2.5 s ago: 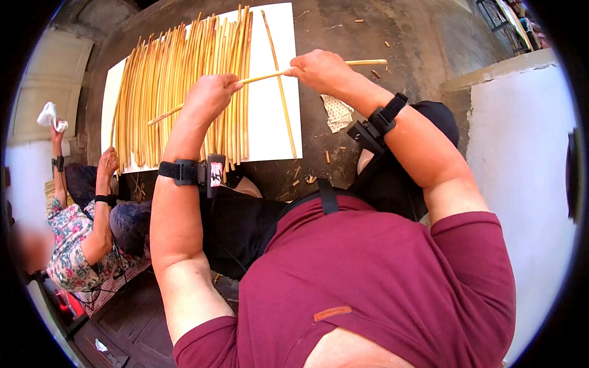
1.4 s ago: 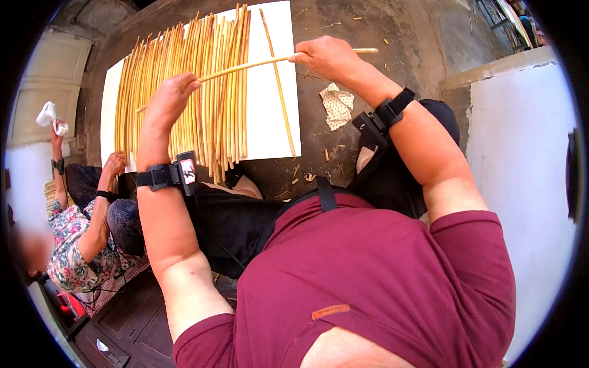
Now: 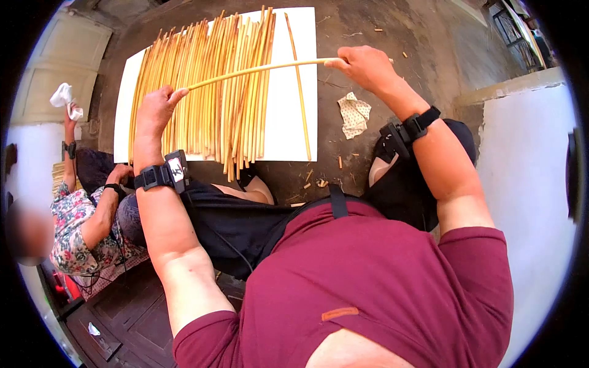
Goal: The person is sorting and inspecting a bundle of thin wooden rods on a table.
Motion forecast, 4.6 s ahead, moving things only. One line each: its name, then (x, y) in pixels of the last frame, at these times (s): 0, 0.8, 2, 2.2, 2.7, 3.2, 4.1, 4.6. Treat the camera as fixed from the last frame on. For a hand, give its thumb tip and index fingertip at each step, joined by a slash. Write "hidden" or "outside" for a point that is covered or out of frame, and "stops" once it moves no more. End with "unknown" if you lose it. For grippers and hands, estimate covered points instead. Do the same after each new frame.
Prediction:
thin yellow wooden rod: (258, 68) (228, 80) (240, 75) (314, 54) (308, 73) (308, 79) stops
wooden rod with dark tip: hidden hidden hidden hidden hidden (267, 72) (289, 53) (256, 39)
left hand: (186, 87)/(169, 99) (173, 97)/(168, 96) (163, 84)/(147, 77) (203, 79)/(190, 68) (263, 113)/(253, 111) (262, 110)/(259, 112) (299, 69)/(301, 81) (289, 57)/(296, 43)
right hand: (330, 59)/(349, 62) (339, 63)/(348, 63) (336, 81)/(335, 77) (323, 91)/(325, 97) (312, 130)/(324, 137) (310, 125)/(322, 128) (303, 61)/(294, 83) (313, 71)/(311, 81)

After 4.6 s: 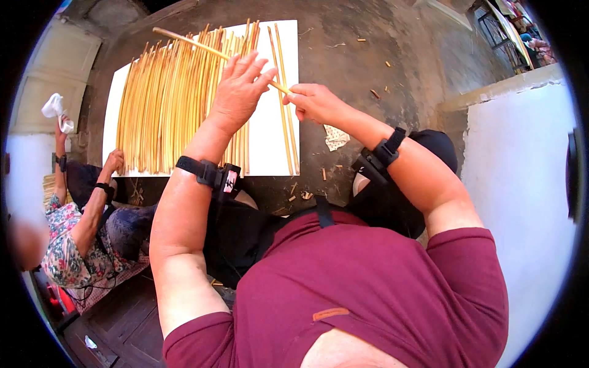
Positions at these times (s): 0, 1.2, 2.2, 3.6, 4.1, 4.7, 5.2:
wooden rod with dark tip: (236, 62) (237, 101) (270, 106) (295, 102) (320, 97) (320, 92) (324, 102)
left hand: (267, 79)/(273, 65) (259, 98)/(248, 101) (269, 104)/(257, 108) (263, 103)/(253, 105) (258, 98)/(243, 103) (242, 97)/(236, 100) (252, 99)/(246, 99)
right hand: (290, 92)/(289, 101) (298, 93)/(314, 99) (299, 100)/(315, 104) (302, 101)/(319, 107) (292, 95)/(307, 101) (295, 91)/(312, 96) (289, 96)/(305, 104)

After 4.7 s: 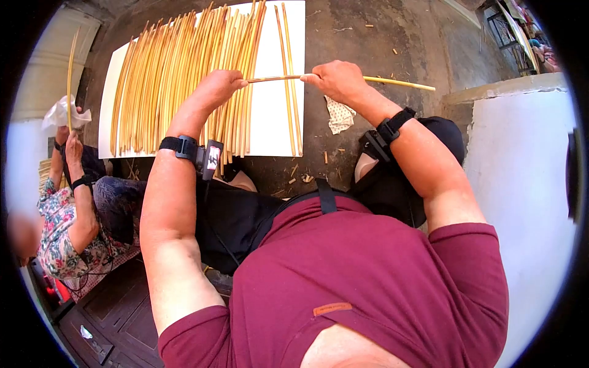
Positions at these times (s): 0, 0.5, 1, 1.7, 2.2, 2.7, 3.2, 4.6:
wooden rod with dark tip: (331, 76) (335, 87) (340, 81) (340, 82) (348, 82) (336, 90) (318, 89) (303, 88)
left hand: (246, 78)/(239, 81) (258, 80)/(251, 79) (265, 88)/(262, 87) (270, 87)/(265, 84) (276, 85)/(273, 86) (273, 92)/(265, 92) (250, 90)/(247, 88) (269, 92)/(264, 87)
right hand: (305, 74)/(322, 79) (298, 79)/(314, 87) (288, 82)/(311, 86) (282, 84)/(298, 85) (286, 82)/(302, 86) (288, 90)/(303, 95) (301, 85)/(313, 90) (300, 85)/(312, 90)

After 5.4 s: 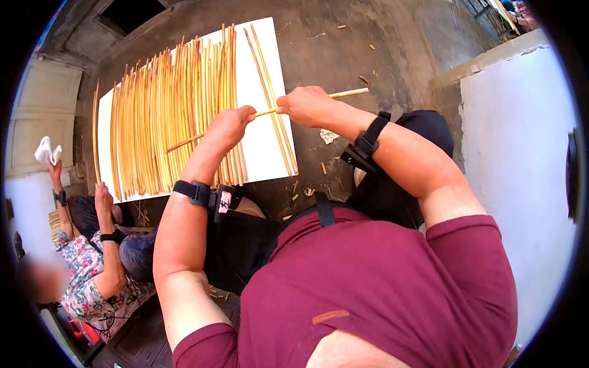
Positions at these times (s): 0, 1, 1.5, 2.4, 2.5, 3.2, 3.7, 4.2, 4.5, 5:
wooden rod with dark tip: (265, 112) (251, 116) (235, 114) (231, 92) (249, 80) (255, 101) (260, 96) (274, 94) (281, 95) (270, 103)
left hand: (253, 113)/(252, 112) (238, 115)/(235, 110) (225, 111)/(222, 105) (208, 91)/(201, 78) (218, 86)/(211, 80) (256, 78)/(257, 82) (264, 84)/(264, 90) (261, 84)/(247, 79) (253, 91)/(241, 85) (248, 110)/(243, 105)
right hand: (280, 107)/(289, 107) (297, 100)/(303, 102) (294, 97)/(302, 99) (289, 111)/(291, 113) (281, 107)/(282, 117) (259, 134)/(269, 136) (262, 140)/(274, 144) (278, 133)/(285, 135) (292, 138)/(303, 143) (291, 145)/(300, 148)

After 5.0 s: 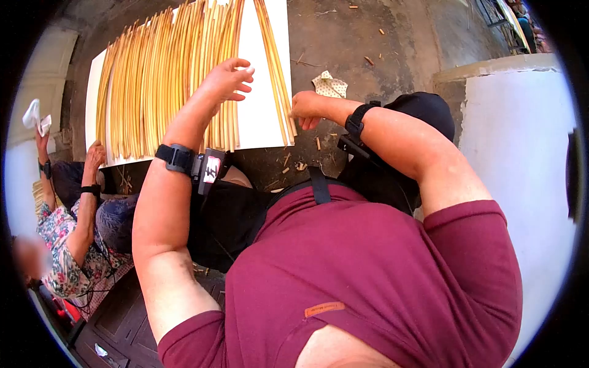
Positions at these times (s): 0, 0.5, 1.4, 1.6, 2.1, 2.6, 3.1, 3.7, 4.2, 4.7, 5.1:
tapered pale wooden rod: hidden hidden hidden hidden (233, 64) (236, 62) (232, 51) (238, 33) (229, 34) (210, 48) (205, 77)
left hand: (253, 66)/(247, 62) (265, 92)/(262, 89) (273, 96)/(272, 91) (272, 96)/(269, 90) (234, 103)/(226, 101) (231, 96)/(228, 97) (226, 86)/(224, 91) (244, 45)/(247, 50) (229, 29)/(238, 33) (248, 63)/(249, 52) (258, 71)/(247, 73)
right hand: (291, 113)/(300, 117) (287, 115)/(289, 118) (287, 123)/(279, 123) (287, 124)/(280, 124) (293, 120)/(288, 122) (289, 118)/(289, 118) (293, 108)/(291, 108) (260, 63)/(248, 76) (261, 73)/(256, 83) (272, 69)/(275, 76) (274, 69)/(285, 71)

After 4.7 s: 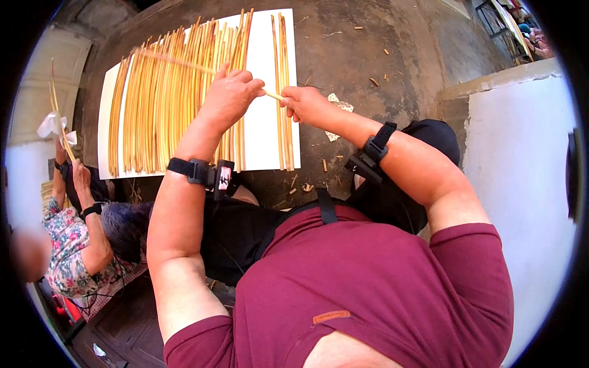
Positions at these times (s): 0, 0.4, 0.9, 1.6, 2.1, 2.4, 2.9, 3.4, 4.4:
tapered pale wooden rod: (223, 75) (219, 102) (222, 104) (242, 101) (257, 96) (259, 98) (276, 99) (278, 102) (307, 107)
left hand: (259, 92)/(260, 81) (268, 99)/(258, 100) (272, 102)/(263, 103) (267, 99)/(258, 100) (257, 94)/(249, 95) (259, 95)/(251, 99) (257, 98)/(249, 99) (266, 103)/(257, 105) (271, 102)/(262, 103)
right hand: (281, 97)/(284, 104) (284, 98)/(293, 100) (285, 104)/(296, 106) (286, 98)/(293, 101) (285, 92)/(301, 97) (287, 94)/(301, 97) (287, 97)/(297, 99) (288, 103)/(298, 103) (280, 105)/(291, 107)

